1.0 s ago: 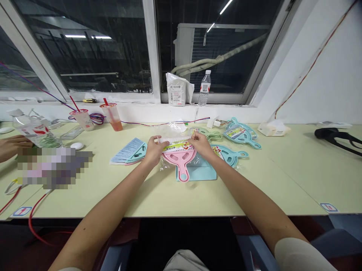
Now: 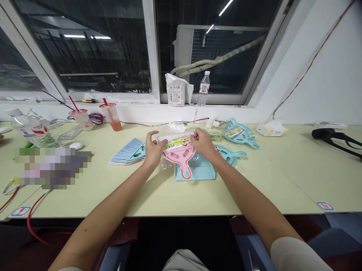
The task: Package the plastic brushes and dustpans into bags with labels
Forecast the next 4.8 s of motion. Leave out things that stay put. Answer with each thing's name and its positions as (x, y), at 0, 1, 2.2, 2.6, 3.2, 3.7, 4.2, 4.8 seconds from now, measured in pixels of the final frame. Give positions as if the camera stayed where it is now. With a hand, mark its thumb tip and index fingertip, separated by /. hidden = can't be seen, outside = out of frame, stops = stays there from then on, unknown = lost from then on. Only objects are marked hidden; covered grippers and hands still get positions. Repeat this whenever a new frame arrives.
bagged pink dustpan and brush set: (180, 152) (193, 146) (200, 149) (194, 136) (219, 149) (224, 157) stops
light blue dustpan: (199, 169) (199, 169) (199, 169) (199, 169) (197, 166) (195, 166) (189, 166) (189, 167)
left hand: (168, 141)/(159, 133) (169, 141)/(173, 140) (173, 152)/(180, 155) (169, 147)/(175, 148) (186, 158)/(188, 150) (176, 159)/(184, 159) (173, 158)/(180, 158) (174, 158)/(177, 161)
right hand: (193, 136)/(195, 140) (201, 129)/(203, 134) (201, 130)/(204, 136) (207, 144)/(213, 142) (237, 152)/(232, 150) (243, 155)/(236, 152) (239, 155)/(238, 153) (237, 159)/(233, 154)

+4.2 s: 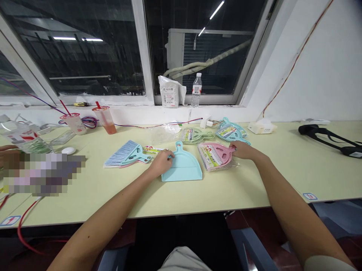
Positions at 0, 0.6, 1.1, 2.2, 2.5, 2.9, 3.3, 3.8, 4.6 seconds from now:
light blue dustpan: (182, 166) (182, 166) (182, 167) (183, 153) (187, 148) (186, 151) (182, 161) (179, 166) (183, 152)
blue hand brush: (126, 154) (126, 154) (126, 154) (126, 154) (120, 152) (130, 147) (177, 163) (179, 163) (183, 153)
left hand: (169, 159)/(175, 158) (169, 159)/(172, 161) (168, 159)/(171, 162) (159, 143)/(165, 141) (143, 160)/(149, 156) (146, 145)/(150, 142) (183, 137)/(179, 139) (181, 144)/(180, 148) (149, 145)/(146, 145)
right hand: (232, 153)/(231, 151) (230, 157)/(227, 152) (231, 155)/(229, 153) (191, 144)/(191, 143) (195, 142)/(194, 139) (193, 141)/(192, 140) (186, 145)/(182, 143) (181, 155)/(180, 149) (190, 147)/(190, 143)

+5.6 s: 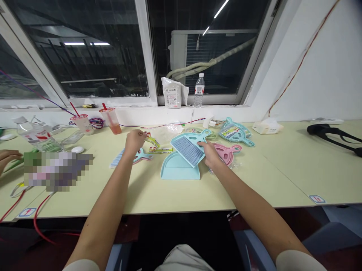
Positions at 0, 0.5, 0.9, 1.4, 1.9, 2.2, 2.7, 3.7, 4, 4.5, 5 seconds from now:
light blue dustpan: (189, 148) (188, 149) (187, 150) (186, 151) (188, 150) (187, 150) (186, 146) (151, 134) stops
blue hand brush: (189, 148) (189, 148) (188, 149) (187, 150) (189, 149) (188, 149) (187, 145) (150, 132) stops
yellow printed label: (152, 140) (187, 154) (183, 155) (185, 151) (185, 151) (185, 151) (184, 147) (149, 133) stops
left hand: (147, 134)/(147, 137) (183, 145)/(177, 148) (181, 143)/(174, 146) (179, 138)/(174, 142) (179, 140)/(173, 143) (178, 142)/(171, 142) (168, 135)/(167, 139) (143, 136)/(145, 135) stops
right hand: (197, 143)/(198, 140) (195, 145)/(196, 141) (192, 147)/(194, 143) (192, 146)/(194, 143) (193, 147)/(194, 143) (193, 146)/(194, 143) (193, 145)/(195, 142) (174, 130)/(175, 127) (172, 134)/(176, 130) (175, 130)/(178, 129) (175, 132)/(175, 127)

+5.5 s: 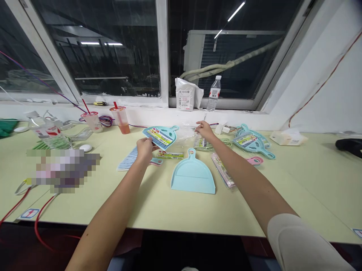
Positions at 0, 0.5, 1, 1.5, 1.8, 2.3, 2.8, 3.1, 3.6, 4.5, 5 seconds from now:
light blue dustpan: (162, 136) (159, 136) (160, 137) (174, 141) (178, 143) (179, 142) (180, 143) (184, 144) (187, 143) (188, 143) (192, 132)
blue hand brush: (162, 135) (159, 135) (161, 136) (174, 140) (178, 142) (179, 141) (181, 142) (185, 143) (187, 142) (189, 143) (193, 132)
yellow printed label: (160, 136) (157, 136) (158, 137) (170, 142) (173, 143) (173, 143) (174, 143) (178, 144) (181, 144) (182, 143) (186, 131)
clear plastic bag: (188, 135) (180, 135) (179, 136) (206, 135) (213, 137) (211, 142) (211, 143) (211, 146) (205, 147) (193, 145) (193, 135)
left hand: (153, 138)/(155, 138) (152, 138)/(153, 138) (152, 138)/(153, 139) (165, 141)/(165, 141) (167, 144)/(168, 142) (167, 143)/(170, 142) (169, 143)/(170, 142) (172, 144)/(174, 144) (174, 141)/(176, 142) (170, 138)/(166, 139) (161, 131)/(166, 136)
right hand: (197, 129)/(196, 124) (183, 131)/(185, 133) (180, 138)/(182, 132) (218, 128)/(217, 123) (222, 128)/(222, 124) (211, 140)/(213, 130) (210, 138)/(210, 134) (209, 138)/(207, 135) (205, 139)/(201, 135) (207, 136)/(211, 141) (207, 135)/(210, 137)

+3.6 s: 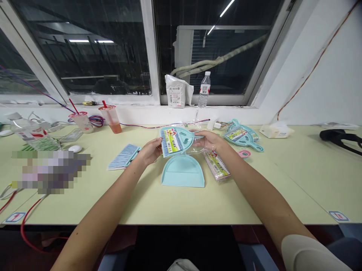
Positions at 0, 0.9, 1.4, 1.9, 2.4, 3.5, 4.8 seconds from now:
light blue dustpan: (177, 140) (178, 140) (181, 129) (174, 142) (180, 149) (183, 157) (183, 144)
blue hand brush: (177, 139) (178, 139) (182, 129) (174, 142) (180, 149) (183, 157) (183, 144)
yellow printed label: (171, 141) (171, 140) (176, 128) (169, 137) (178, 143) (172, 150) (179, 139)
clear plastic bag: (193, 142) (181, 141) (181, 131) (171, 143) (179, 149) (179, 157) (180, 145)
left hand: (164, 138)/(166, 139) (159, 135)/(155, 137) (149, 128)/(156, 133) (158, 140)/(155, 137) (164, 139)/(160, 139) (172, 144)/(167, 142) (164, 137)/(160, 138)
right hand: (194, 135)/(190, 132) (196, 132)/(200, 137) (196, 131)/(199, 133) (196, 125)/(199, 132) (191, 139)/(193, 136) (177, 145)/(173, 147) (193, 133)/(194, 132)

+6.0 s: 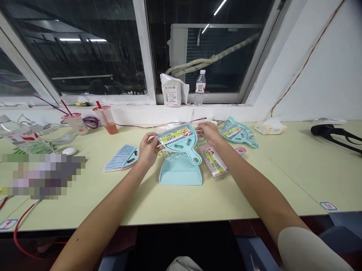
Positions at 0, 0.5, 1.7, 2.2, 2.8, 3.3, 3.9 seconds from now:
light blue dustpan: (179, 139) (175, 134) (221, 155) (218, 157) stops
light blue dustpan: (180, 171) (180, 171) (180, 171) (180, 171) (183, 171) (176, 161) (188, 141)
blue hand brush: (179, 139) (176, 134) (221, 154) (218, 156) stops
yellow printed label: (175, 135) (171, 134) (216, 155) (212, 157) (213, 160) (213, 164) (213, 164)
clear plastic bag: (178, 141) (174, 135) (221, 158) (218, 159) (217, 162) stops
left hand: (159, 136)/(156, 136) (160, 138)/(156, 139) (173, 156)/(175, 153) (173, 158)/(176, 155) (172, 156)/(174, 156) (167, 141)/(170, 142) (148, 149)/(151, 150)
right hand: (198, 126)/(198, 125) (188, 145)/(193, 145) (240, 153)/(233, 149) (235, 155)/(231, 150) (215, 149)/(208, 143) (186, 148)/(186, 149) (198, 138)/(198, 135)

